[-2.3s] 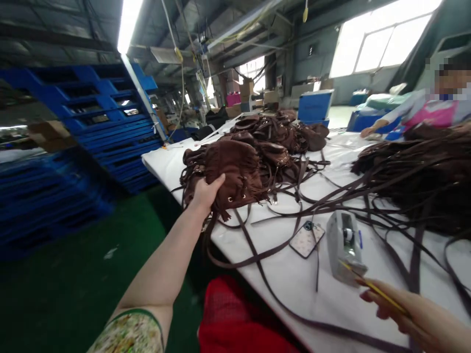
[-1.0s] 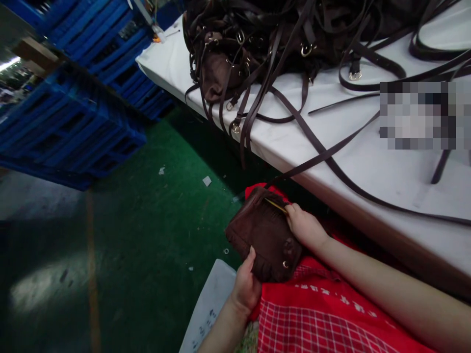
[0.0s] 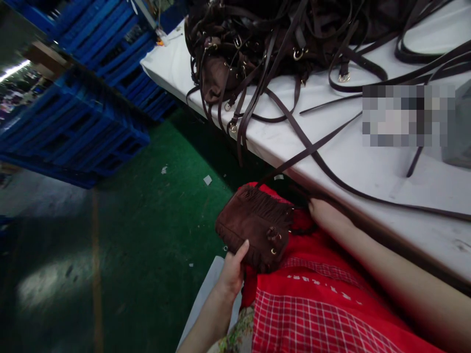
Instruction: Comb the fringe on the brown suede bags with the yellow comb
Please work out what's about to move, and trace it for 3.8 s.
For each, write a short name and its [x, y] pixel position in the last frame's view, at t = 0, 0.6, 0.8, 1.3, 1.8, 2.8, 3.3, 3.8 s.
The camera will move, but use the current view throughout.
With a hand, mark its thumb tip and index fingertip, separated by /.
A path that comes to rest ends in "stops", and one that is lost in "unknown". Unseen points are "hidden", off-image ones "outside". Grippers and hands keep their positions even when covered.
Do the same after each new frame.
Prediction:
yellow wide-tooth comb: [306, 197] [291, 207] [275, 220] [289, 199] [281, 208] [280, 201] [290, 195] hidden
brown suede fringed bag: [255, 227] [251, 232] [239, 209] [260, 222] [264, 217] [274, 226] [276, 227] [274, 232]
left hand: [245, 243]/[245, 235] [241, 208]/[236, 205] [219, 190]/[219, 193] [251, 237]/[262, 235] [255, 208]/[246, 184] [258, 222]/[263, 215] [262, 227]/[264, 219] [256, 235]/[259, 225]
right hand: [307, 203]/[305, 208] [303, 224]/[305, 232] [292, 240]/[287, 237] [294, 213]/[290, 213] [289, 221]/[275, 209] [292, 210]/[284, 206] [299, 204]/[295, 202] unknown

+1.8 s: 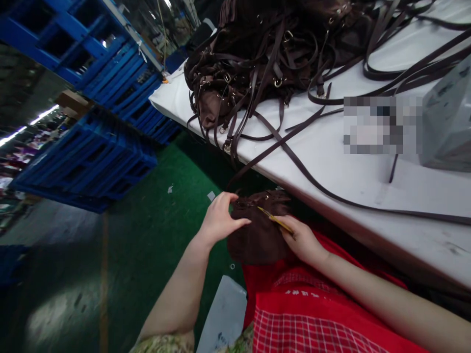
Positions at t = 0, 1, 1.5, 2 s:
yellow wide-tooth comb: [276, 220] [277, 213] [286, 205] hidden
brown suede fringed bag: [259, 229] [269, 238] [272, 239] [272, 245]
left hand: [249, 222]/[240, 199] [254, 236]/[259, 228] [258, 240]/[261, 232] [253, 249]/[257, 238]
right hand: [285, 232]/[270, 221] [288, 221]/[281, 217] [295, 214]/[293, 212] unknown

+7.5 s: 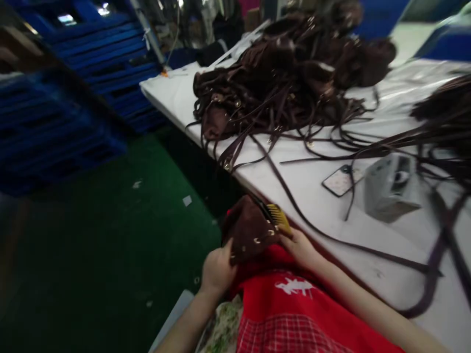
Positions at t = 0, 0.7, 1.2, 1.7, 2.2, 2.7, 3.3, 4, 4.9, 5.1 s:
yellow wide-tooth comb: [280, 220] [210, 287] [266, 224] [242, 228] [256, 218] [261, 215] [257, 226] [263, 223] [275, 219] [259, 235]
brown suede fringed bag: [249, 231] [231, 239] [232, 248] [242, 262] [245, 262] [245, 254] [250, 260] stops
left hand: [238, 263]/[236, 246] [225, 240]/[233, 240] [217, 256]/[224, 250] [232, 261]/[241, 258] [233, 256]/[238, 262] [255, 237]/[242, 216] [259, 245]/[242, 220] [267, 249]/[261, 247] [256, 247]/[251, 254] [256, 248]/[253, 254]
right hand: [274, 236]/[268, 233] [231, 275]/[225, 265] [267, 233]/[267, 232] [252, 237]/[249, 236] [270, 227]/[266, 226] [267, 226]/[265, 225] [269, 236]/[266, 235] [273, 233]/[271, 228] [277, 228]/[277, 237] [268, 242]/[269, 247]

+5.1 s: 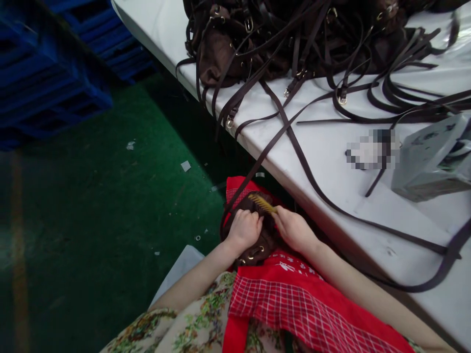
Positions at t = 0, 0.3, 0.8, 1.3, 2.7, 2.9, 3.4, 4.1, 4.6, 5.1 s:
yellow wide-tooth comb: [266, 206] [263, 201] [278, 193] [260, 223] [244, 202] [269, 183] [240, 211] [241, 210] [242, 209] [259, 192]
left hand: [262, 218]/[256, 223] [265, 224]/[259, 229] [246, 218]/[249, 225] [216, 202]/[225, 206] [236, 213]/[240, 223] [230, 216]/[236, 223] [234, 214]/[242, 219] [233, 215]/[241, 218] [233, 215]/[241, 218] [243, 234]/[244, 236]
right hand: [276, 214]/[276, 219] [276, 213]/[272, 209] [284, 198]/[283, 205] [274, 230]/[268, 227] [262, 207]/[260, 203] [276, 195]/[276, 199] [252, 219]/[249, 217] [250, 219]/[252, 227] [253, 217]/[252, 217] [266, 203]/[266, 205]

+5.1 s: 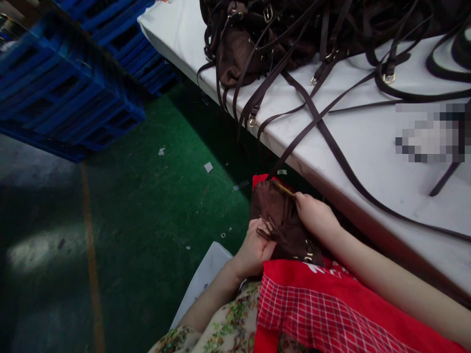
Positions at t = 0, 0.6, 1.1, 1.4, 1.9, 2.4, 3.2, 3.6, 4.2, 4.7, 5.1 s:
yellow wide-tooth comb: [287, 191] [316, 193] [316, 193] [320, 189] [321, 202] [299, 190] [298, 185] [292, 196] [285, 209] [290, 201] [305, 192]
brown suede fringed bag: [283, 225] [281, 218] [290, 205] [287, 207] [287, 207] [282, 208] [265, 232] [275, 227] [275, 224] [276, 227] [280, 226]
left hand: [274, 237]/[276, 238] [264, 192]/[261, 194] [326, 223]/[299, 216] [310, 217]/[305, 219] [297, 200]/[299, 207] [301, 199]/[295, 191] [290, 225]/[288, 225] [291, 219]/[288, 228] [292, 221]/[290, 226] [298, 229]/[290, 234] [302, 235]/[294, 242]
right hand: [296, 203]/[296, 205] [313, 211]/[312, 204] [314, 206]/[310, 203] [315, 203]/[310, 199] [316, 217]/[321, 225] [294, 210]/[305, 214] [293, 209]/[296, 225] unknown

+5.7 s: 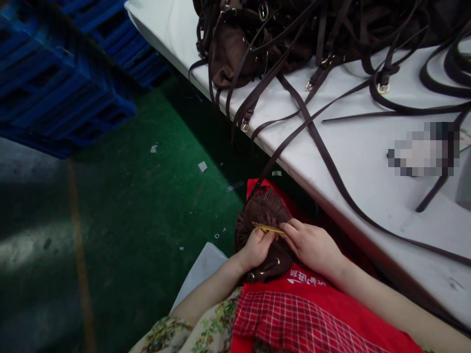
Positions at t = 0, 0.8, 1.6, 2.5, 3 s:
yellow wide-tooth comb: [272, 229] [284, 209] [277, 232] [301, 201] [283, 212]
left hand: [275, 230]/[277, 241] [277, 239]/[280, 243] [284, 251]/[281, 252] [272, 243]/[274, 239] [225, 214]/[230, 220]
right hand: [282, 236]/[282, 234] [290, 218]/[294, 220] [289, 239]/[294, 248] [303, 216]/[302, 215] [289, 231]/[278, 208]

